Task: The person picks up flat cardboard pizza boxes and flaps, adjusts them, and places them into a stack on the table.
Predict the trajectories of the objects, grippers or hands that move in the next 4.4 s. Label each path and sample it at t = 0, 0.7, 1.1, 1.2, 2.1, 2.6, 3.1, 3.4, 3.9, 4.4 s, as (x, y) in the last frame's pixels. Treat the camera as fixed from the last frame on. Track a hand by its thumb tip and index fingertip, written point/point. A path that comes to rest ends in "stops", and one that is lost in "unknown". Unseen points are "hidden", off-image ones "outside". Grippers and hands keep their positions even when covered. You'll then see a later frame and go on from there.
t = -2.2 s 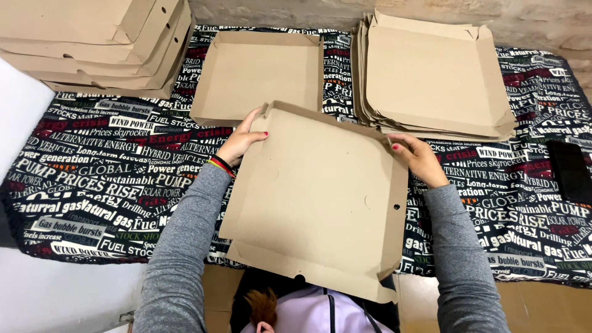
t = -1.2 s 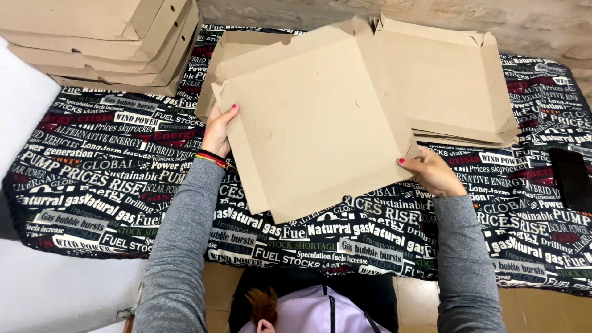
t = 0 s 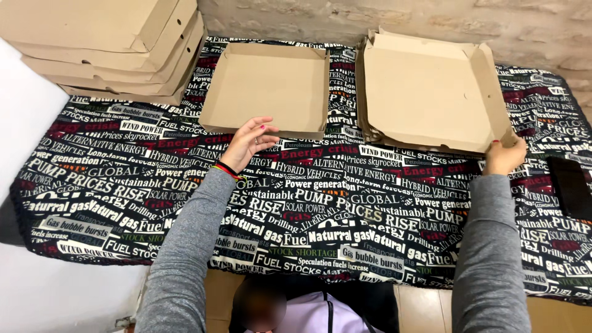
cardboard pizza box half: (268, 89) (267, 92) (273, 146) (261, 167) (286, 193) (285, 193) (305, 157) (302, 138) (326, 184) (329, 223)
left hand: (264, 127)/(271, 119) (276, 141)/(279, 135) (310, 188)/(320, 182) (320, 205)/(331, 194) (358, 147)/(359, 144) (329, 136)/(331, 128) (265, 88)/(260, 81) (236, 100)/(234, 97) (213, 97)/(231, 103) (296, 143)/(297, 133)
right hand: (493, 144)/(504, 134) (441, 131)/(474, 112) (352, 162)/(355, 145) (347, 166)/(352, 149) (368, 161)/(364, 148) (363, 170)/(365, 143) (407, 140)/(379, 139) (369, 177)/(373, 148) (404, 152)/(402, 137) (402, 142)/(394, 143)

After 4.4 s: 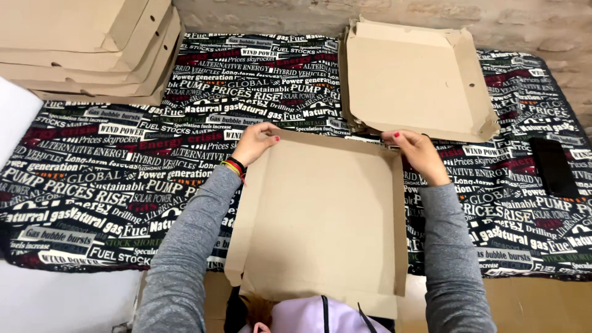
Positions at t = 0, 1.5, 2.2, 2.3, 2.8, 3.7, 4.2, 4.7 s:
cardboard pizza box half: (319, 220) (308, 139) (418, 85) (420, 90) (417, 87) (418, 79) stops
left hand: (284, 140)/(285, 131) (223, 108)/(218, 108) (237, 112)/(239, 107) (238, 113)/(240, 108) (239, 115)/(240, 109) (246, 115)/(246, 108) (113, 61)/(111, 54) (67, 18)/(54, 47)
right hand: (388, 135)/(381, 135) (387, 154)/(384, 143) (465, 142)/(480, 141) (468, 142)/(481, 144) (459, 142)/(489, 131) (410, 133)/(420, 112) (348, 165)/(343, 150) (334, 178)/(326, 166)

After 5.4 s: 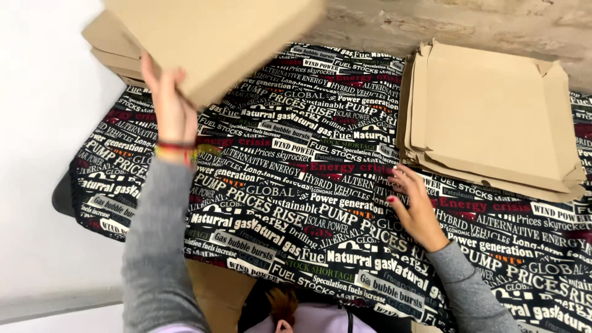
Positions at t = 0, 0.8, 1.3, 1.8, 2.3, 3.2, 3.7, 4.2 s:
cardboard pizza box lid: (213, 32) (338, 226) (338, 228) (342, 237) (347, 230) (340, 191) (308, 35) (299, 79)
cardboard pizza box base: hidden hidden hidden hidden hidden (311, 270) (314, 234) (325, 239)
left hand: (177, 72)/(135, 53) (268, 235)/(267, 204) (266, 236)/(268, 198) (262, 245)/(265, 199) (267, 225)/(269, 186) (270, 153)/(280, 142) (250, 79)/(249, 80) (276, 102)/(275, 110)
right hand: (388, 199)/(391, 170) (407, 267)/(414, 237) (407, 272)/(428, 238) (449, 273)/(427, 237) (444, 261)/(423, 239) (391, 258)/(399, 264) (390, 266)/(394, 237) (405, 271)/(407, 242)

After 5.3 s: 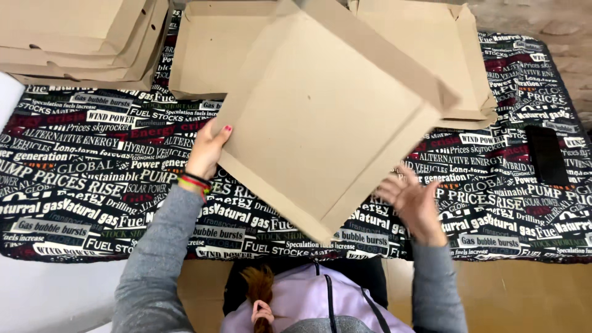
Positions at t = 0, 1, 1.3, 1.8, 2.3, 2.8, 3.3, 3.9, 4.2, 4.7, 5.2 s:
cardboard pizza box lid: (222, 48) (222, 48) (222, 48) (222, 48) (222, 48) (222, 48) (222, 48) (222, 48) (222, 48) (222, 48) (243, 54)
cardboard pizza box base: (328, 116) (324, 134) (332, 130) (358, 121) (421, 35) (421, 48) (419, 50) (419, 52) (418, 50) (420, 55) (425, 55)
left hand: (236, 128)/(233, 118) (256, 185)/(250, 172) (260, 189)/(257, 176) (266, 175)/(260, 162) (339, 75)/(335, 64) (355, 86)/(348, 62) (360, 87)/(355, 64) (358, 82)/(357, 63) (359, 84)/(359, 63) (359, 92)/(350, 72) (286, 102)/(290, 95)
right hand: (443, 179)/(401, 161) (373, 195)/(404, 166) (389, 189)/(407, 171) (422, 194)/(428, 174) (477, 102)/(506, 78) (470, 97)/(487, 80) (474, 97)/(489, 82) (473, 93)/(470, 88) (479, 89)/(475, 80) (428, 102)/(442, 86) (434, 101)/(448, 87)

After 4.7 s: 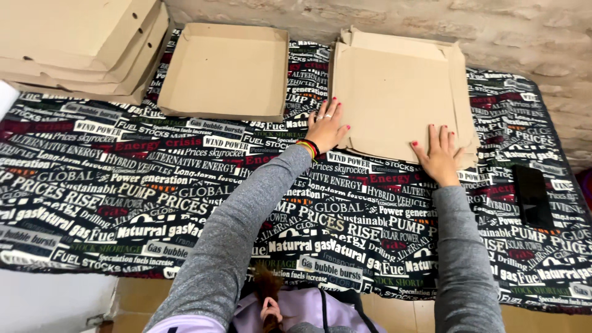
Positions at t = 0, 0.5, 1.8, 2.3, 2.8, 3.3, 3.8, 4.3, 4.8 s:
cardboard pizza box lid: (227, 72) (238, 76) (287, 215) (270, 216) (273, 168) (282, 197) (277, 198) (272, 165) (258, 195)
left hand: (345, 125)/(338, 104) (272, 129)/(276, 122) (330, 154)/(336, 155) (313, 151)/(317, 141) (233, 96)/(229, 89) (231, 139)/(222, 117) (286, 136)/(287, 126) (223, 117)/(219, 109) (297, 157)/(304, 138)
right hand: (414, 141)/(428, 125) (418, 141)/(433, 128) (348, 154)/(343, 149) (342, 153)/(345, 147) (344, 161)/(349, 144) (354, 156)/(351, 143) (350, 153)/(350, 140) (342, 164)/(350, 141) (337, 158)/(339, 150)

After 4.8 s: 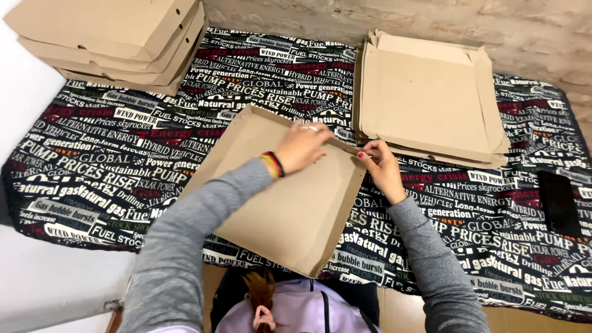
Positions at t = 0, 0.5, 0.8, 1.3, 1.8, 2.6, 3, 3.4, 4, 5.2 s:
cardboard pizza box lid: (276, 190) (274, 190) (273, 190) (273, 188) (289, 183) (277, 188) (274, 189) (278, 180) (344, 152) (418, 90)
left hand: (319, 150)/(327, 132) (349, 149)/(348, 146) (350, 149)/(349, 145) (343, 135)/(345, 126) (269, 101)/(263, 95) (357, 150)/(357, 147) (337, 137)/(339, 127) (327, 103)/(318, 106) (270, 132)/(250, 104) (358, 118)/(357, 104)
right hand: (359, 153)/(361, 146) (361, 153)/(360, 148) (365, 153)/(362, 147) (364, 152)/(370, 130) (365, 171)/(364, 151) (368, 151)/(366, 148) (367, 154)/(372, 142) (335, 201)/(337, 184) (413, 198)/(416, 177) (473, 138)/(481, 132)

